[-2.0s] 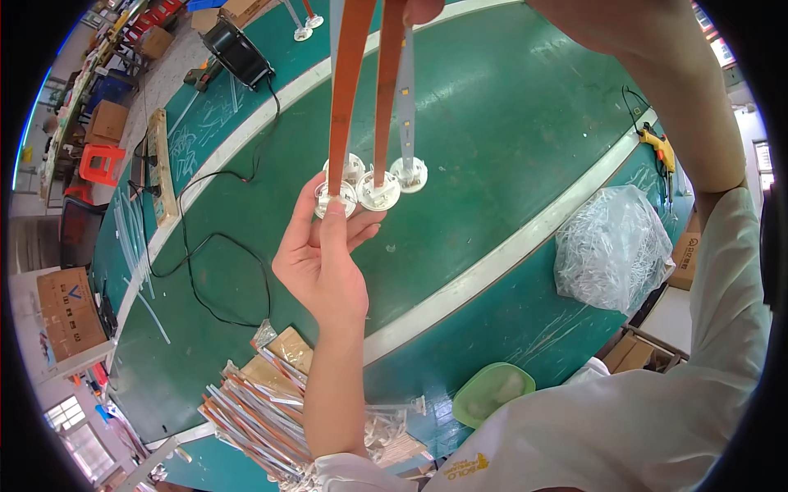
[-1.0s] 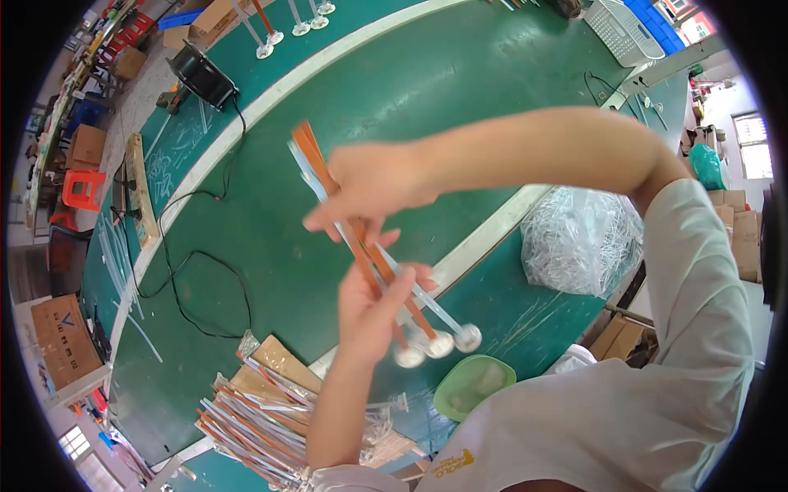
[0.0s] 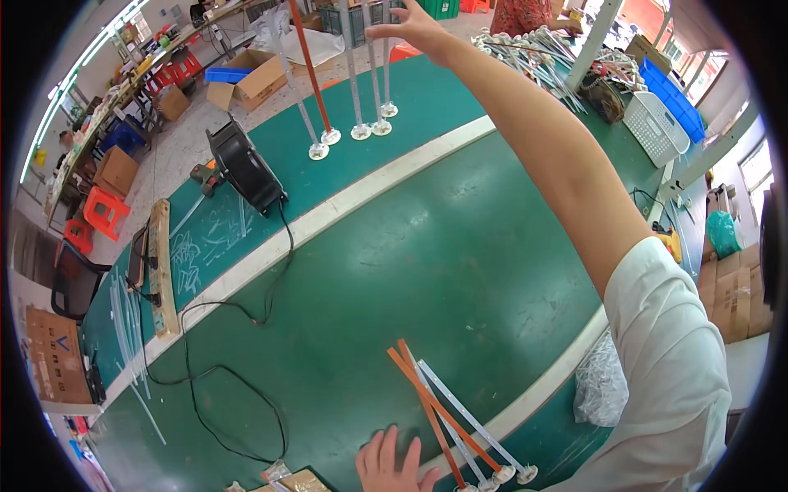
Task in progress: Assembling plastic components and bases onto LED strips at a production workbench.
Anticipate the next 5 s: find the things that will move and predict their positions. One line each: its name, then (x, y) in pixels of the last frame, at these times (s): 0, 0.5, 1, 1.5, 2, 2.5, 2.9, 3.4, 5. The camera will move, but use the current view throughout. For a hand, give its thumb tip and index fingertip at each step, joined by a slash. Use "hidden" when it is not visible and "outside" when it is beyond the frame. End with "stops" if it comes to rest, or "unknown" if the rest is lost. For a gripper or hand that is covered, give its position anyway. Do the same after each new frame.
larger bunch of LED strips with white bases: (345, 76) (340, 95) (413, 206) (514, 382) (588, 470) (532, 413) (529, 402) (569, 473) (569, 473)
left hand: (437, 467)/(422, 440) (442, 464)/(424, 440) (423, 456)/(412, 437) (404, 479)/(404, 477) outside outside outside outside outside
right hand: (361, 44)/(379, 4) (291, 50)/(307, 41) unknown

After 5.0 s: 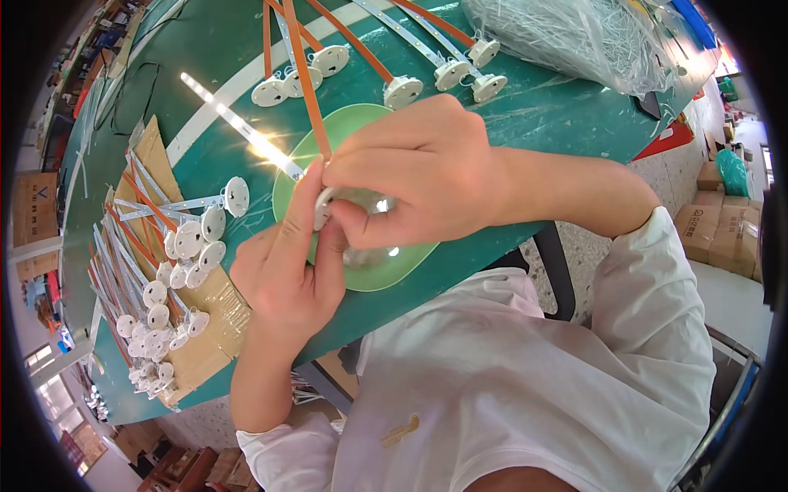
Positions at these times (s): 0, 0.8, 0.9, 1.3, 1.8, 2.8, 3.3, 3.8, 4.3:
LED strip with round white base: (265, 148) (245, 135) (251, 135) (254, 128) (258, 136) (259, 142) (270, 150) (260, 147) (267, 154)
left hand: (335, 218)/(321, 155) (292, 198)/(285, 160) (295, 196)/(291, 160) (299, 196)/(296, 158) (296, 220)/(255, 165) (300, 209)/(266, 157) (311, 207)/(281, 161) (307, 203)/(273, 162) (311, 211)/(284, 190)
right hand: (347, 200)/(339, 177) (377, 165)/(373, 157) (394, 171)/(389, 166) (402, 180)/(394, 167) (364, 170)/(338, 157) (336, 191)/(345, 189) (342, 187)/(348, 183) (338, 201)/(334, 198) (347, 196)/(342, 199)

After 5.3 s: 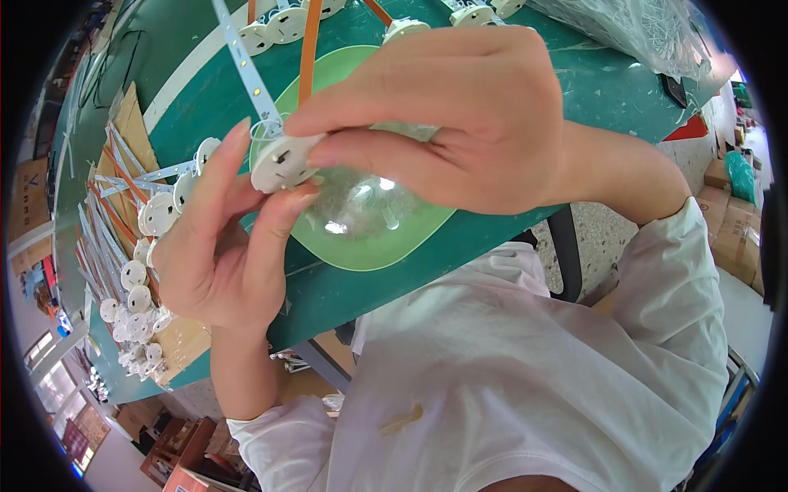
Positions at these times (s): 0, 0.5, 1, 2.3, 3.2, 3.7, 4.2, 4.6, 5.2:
LED strip with round white base: (256, 91) (259, 93) (250, 106) (248, 112) (78, 194) (116, 174) stops
LED strip with round white base: (309, 55) (309, 55) (309, 55) (309, 55) (309, 55) (309, 55) (309, 55) (309, 55) (198, 83)
left hand: (297, 188)/(244, 131) (313, 192)/(277, 122) (317, 201)/(282, 132) (307, 195)/(288, 139) (122, 266)/(112, 235) (227, 318)/(172, 319) (320, 215)/(271, 201) (267, 161)/(248, 159) (253, 233)/(256, 109)
right hand: (331, 126)/(306, 105) (337, 152)/(312, 142) (341, 154)/(318, 145) (344, 208)/(355, 178) (363, 68)/(367, 56) (350, 84)/(351, 72) (345, 258)/(327, 234) (336, 141)/(326, 122) (337, 186)/(299, 156)

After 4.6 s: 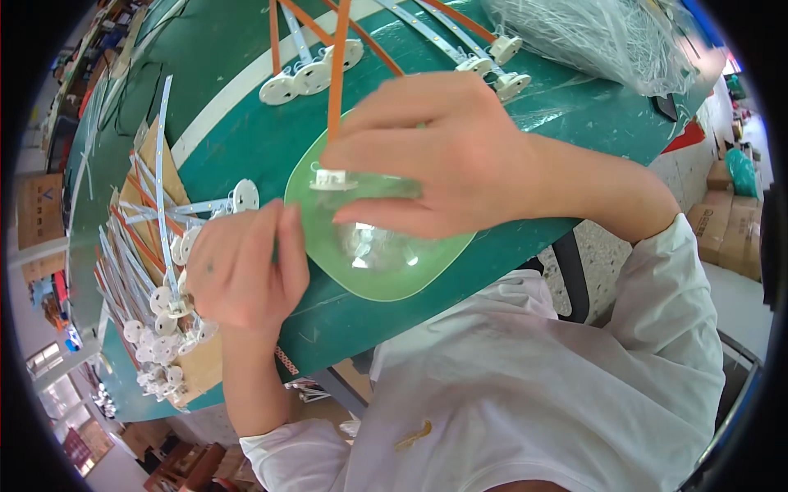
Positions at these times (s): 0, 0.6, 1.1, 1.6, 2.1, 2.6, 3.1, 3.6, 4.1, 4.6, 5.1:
LED strip with round white base: (336, 96) (253, 136) (230, 161) (213, 199) (171, 254) (195, 262) (189, 260) (176, 261) (222, 432) (262, 376) (325, 403)
left hand: (299, 206)/(283, 204) (300, 271)/(296, 164) (331, 261)/(304, 187) (319, 279)/(271, 208) (255, 255)/(188, 173) (288, 245)/(213, 168) (277, 222)/(212, 168) (250, 209)/(194, 170) (300, 397)/(198, 343) (323, 347)/(258, 303) (390, 403)/(304, 358)
right hand: (362, 190)/(353, 174) (368, 232)/(339, 209) (365, 213)/(347, 204) (357, 225)/(339, 224) (394, 178)/(364, 172) (404, 172)/(392, 162) (390, 179)/(378, 167) (356, 195)/(343, 178) (363, 198)/(354, 182) (359, 196)/(350, 189) (431, 386)/(428, 388)

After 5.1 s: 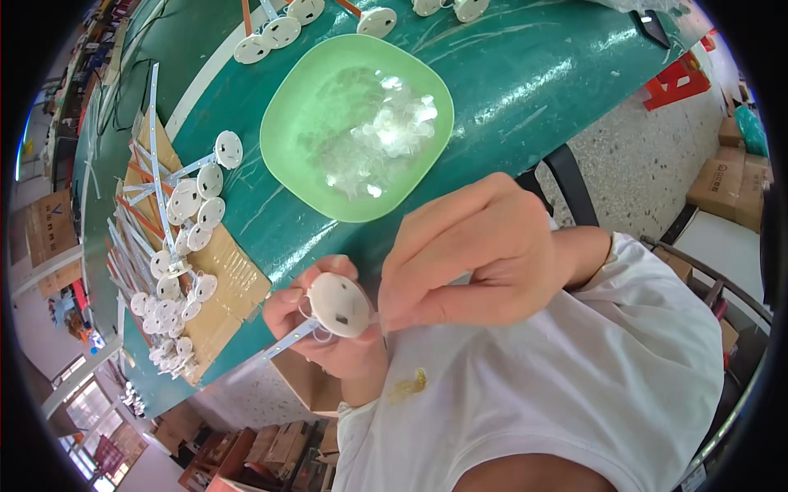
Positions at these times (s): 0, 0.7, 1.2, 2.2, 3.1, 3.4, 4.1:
LED strip with round white base: (295, 335) (369, 354) (347, 353) (125, 275) hidden hidden hidden
LED strip with round white base: (366, 16) (366, 16) (366, 16) (366, 16) (336, 18) (273, 234) (262, 283)
left hand: (371, 339)/(285, 295) (421, 383)/(349, 322) (408, 351)/(347, 331) (145, 290)/(129, 288) (354, 292)/(330, 272) (430, 314)/(376, 251) (403, 367)/(385, 285)
right hand: (407, 312)/(399, 309) (456, 332)/(456, 328) (444, 309)/(440, 313) (483, 76)/(485, 58) (436, 68)/(410, 52) (440, 292)/(417, 308) (440, 311)/(437, 316)

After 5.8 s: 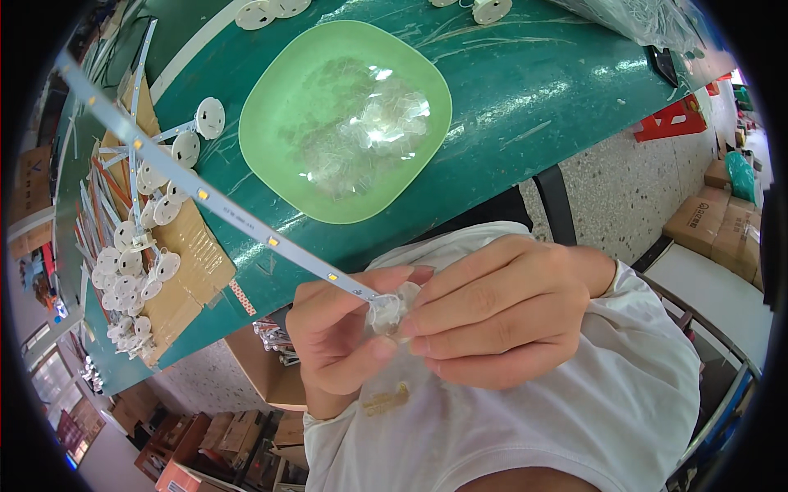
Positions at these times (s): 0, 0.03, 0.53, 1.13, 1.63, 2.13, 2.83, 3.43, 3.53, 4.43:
LED strip with round white base: (252, 229) (253, 234) (313, 200) (602, 171) (641, 109) (631, 116) (626, 164) (209, 294) (196, 305) (211, 261)
left hand: (399, 345)/(387, 263) (397, 347)/(384, 265) (421, 357)/(388, 270) (525, 265)/(522, 194) (534, 182)/(554, 143) (533, 185)/(539, 132) (558, 273)/(554, 186) (338, 373)/(336, 261) (292, 371)/(284, 254) (315, 320)/(290, 222)
right hand: (451, 348)/(453, 355) (450, 349)/(452, 355) (471, 345)/(472, 350) (577, 263)/(559, 121) (555, 114)/(564, 99) (551, 118)/(555, 103) (606, 205)/(599, 167) (396, 160)/(362, 114) (404, 118)/(376, 91) (394, 98)/(396, 91)

